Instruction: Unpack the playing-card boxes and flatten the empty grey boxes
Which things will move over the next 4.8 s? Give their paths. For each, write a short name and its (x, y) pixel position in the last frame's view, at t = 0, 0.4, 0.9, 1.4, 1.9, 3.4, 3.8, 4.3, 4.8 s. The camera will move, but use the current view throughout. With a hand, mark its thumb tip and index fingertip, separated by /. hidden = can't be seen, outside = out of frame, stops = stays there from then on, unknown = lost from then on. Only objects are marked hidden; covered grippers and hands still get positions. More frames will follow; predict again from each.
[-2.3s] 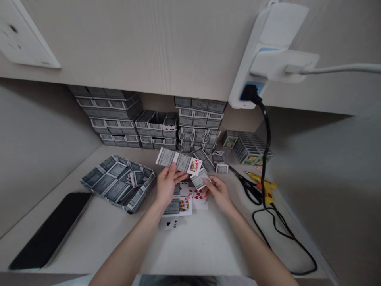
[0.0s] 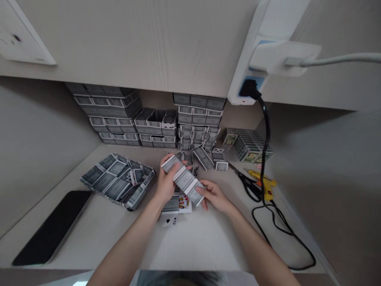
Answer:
narrow strip of folded grey cards: (184, 179) (190, 186) (206, 192) (205, 190) (211, 185) (213, 197) (216, 206) stops
small folded grey card piece: (196, 192) (200, 205) hidden hidden hidden hidden hidden hidden hidden
folded card panel with protruding two of spades: (174, 203) (174, 203) (176, 195) (179, 200) (181, 192) (185, 193) (189, 203) (189, 205) (188, 199)
left hand: (179, 165)/(175, 155) (181, 166)/(184, 161) (173, 173)/(167, 173) (184, 176)/(178, 175) (176, 167)/(174, 166) (183, 169)/(182, 167) (191, 175)/(190, 173) (195, 179)/(193, 172) (192, 175)/(189, 171)
right hand: (198, 189)/(196, 191) (196, 193)/(193, 189) (204, 178)/(205, 175) (205, 177)/(207, 176) (212, 173)/(214, 171) (213, 173)/(211, 172) (206, 178)/(204, 179) (207, 180)/(204, 182) (198, 189)/(198, 186)

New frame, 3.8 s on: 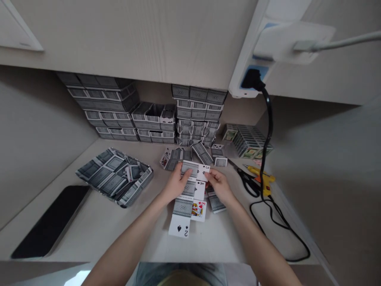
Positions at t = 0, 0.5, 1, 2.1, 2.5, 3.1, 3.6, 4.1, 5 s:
folded card panel with protruding two of spades: (188, 198) (188, 200) (187, 194) (189, 189) (188, 199) (187, 201) (187, 199) (184, 190) (192, 168)
left hand: (190, 170)/(189, 168) (194, 174)/(192, 168) (191, 170)/(188, 166) (191, 169)/(187, 164) (194, 173)/(192, 166) (195, 174)/(192, 168) (196, 174)/(193, 168) (185, 165)/(181, 161) (192, 172)/(186, 165)
right hand: (205, 174)/(203, 175) (206, 175)/(203, 177) (197, 184)/(197, 181) (200, 179)/(204, 180) (204, 175)/(204, 174) (204, 177)/(203, 175) (202, 177)/(201, 177) (201, 178)/(198, 182) (200, 177)/(200, 182)

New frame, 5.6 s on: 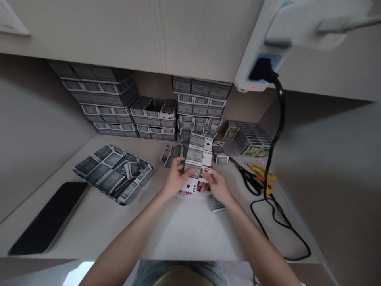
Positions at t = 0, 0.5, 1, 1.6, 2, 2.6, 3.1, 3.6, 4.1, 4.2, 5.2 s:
left hand: (194, 170)/(187, 161) (191, 168)/(191, 165) (192, 169)/(193, 165) (191, 168)/(184, 165) (190, 168)/(186, 167) (190, 168)/(186, 169) stops

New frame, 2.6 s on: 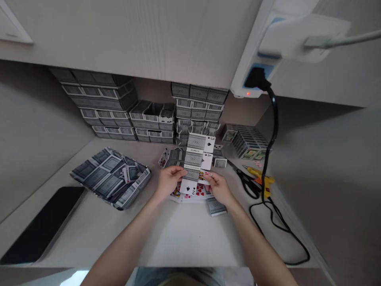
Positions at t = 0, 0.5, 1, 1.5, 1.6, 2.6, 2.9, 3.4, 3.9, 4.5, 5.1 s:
narrow strip of folded grey cards: (214, 203) (214, 203) (214, 203) (214, 203) (214, 203) (214, 203) (214, 203) (212, 191) (212, 195) (208, 187) (205, 180)
folded card panel with protruding two of spades: (196, 164) (196, 163) (196, 164) (196, 166) (198, 164) (196, 165) (189, 173) (181, 169) (182, 177) (184, 177) (180, 185)
left hand: (188, 172)/(185, 172) (187, 171)/(184, 172) (189, 173)/(186, 172) (190, 173)/(187, 172) (190, 173)/(188, 171) (192, 174)/(186, 173) (192, 172)/(190, 167) (185, 169)/(179, 159) (184, 167)/(181, 162) (183, 161)/(183, 159) (179, 169)/(175, 155)
right hand: (205, 175)/(205, 182) (208, 174)/(208, 182) (208, 174)/(206, 180) (206, 175)/(204, 181) (206, 175)/(205, 181) (203, 176)/(203, 182) (199, 180)/(197, 183) (208, 176)/(214, 169) (204, 181)/(209, 175) unknown

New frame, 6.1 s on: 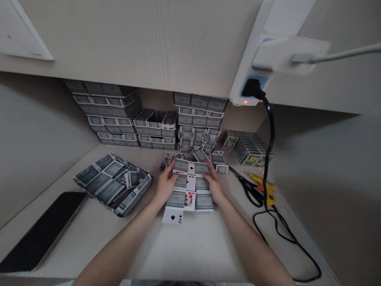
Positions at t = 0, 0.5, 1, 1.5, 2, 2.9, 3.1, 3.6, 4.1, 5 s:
left hand: (179, 173)/(175, 161) (179, 173)/(174, 160) (180, 173)/(174, 161) (181, 174)/(175, 161) (180, 174)/(175, 161) (191, 185)/(185, 171) (191, 184)/(185, 171) (188, 180)/(181, 169) (186, 177)/(178, 167) (192, 183)/(185, 172)
right hand: (204, 174)/(206, 162) (204, 174)/(206, 162) (203, 173)/(206, 162) (203, 173)/(207, 162) (202, 173)/(208, 161) (199, 176)/(211, 161) (199, 177)/(210, 161) (202, 173)/(214, 161) (205, 172)/(217, 160) (203, 173)/(214, 160)

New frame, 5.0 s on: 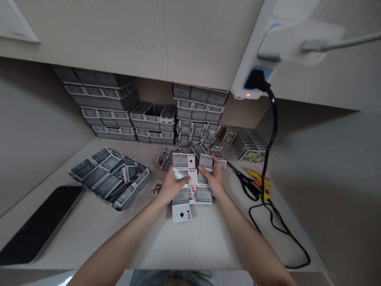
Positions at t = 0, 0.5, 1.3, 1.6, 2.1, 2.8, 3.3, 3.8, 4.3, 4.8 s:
narrow strip of folded grey cards: (205, 179) (205, 178) (204, 178) (205, 178) (205, 178) (203, 179) (200, 183) stops
folded card panel with protruding two of spades: (183, 187) (182, 186) (182, 185) (182, 186) (181, 185) (183, 188) (180, 194) (180, 196) (180, 197) (180, 199)
left hand: (190, 178)/(183, 166) (189, 177)/(182, 166) (189, 177)/(182, 166) (189, 177)/(182, 166) (188, 176)/(181, 166) (191, 178)/(184, 169) (181, 167)/(175, 157) (180, 168)/(175, 162) (181, 169)/(175, 165) (180, 170)/(175, 166)
right hand: (202, 168)/(212, 155) (203, 168)/(214, 155) (202, 168)/(214, 154) (203, 168)/(214, 155) (203, 167)/(214, 155) (202, 168)/(211, 155) (199, 170)/(204, 157) (198, 171)/(202, 158) stops

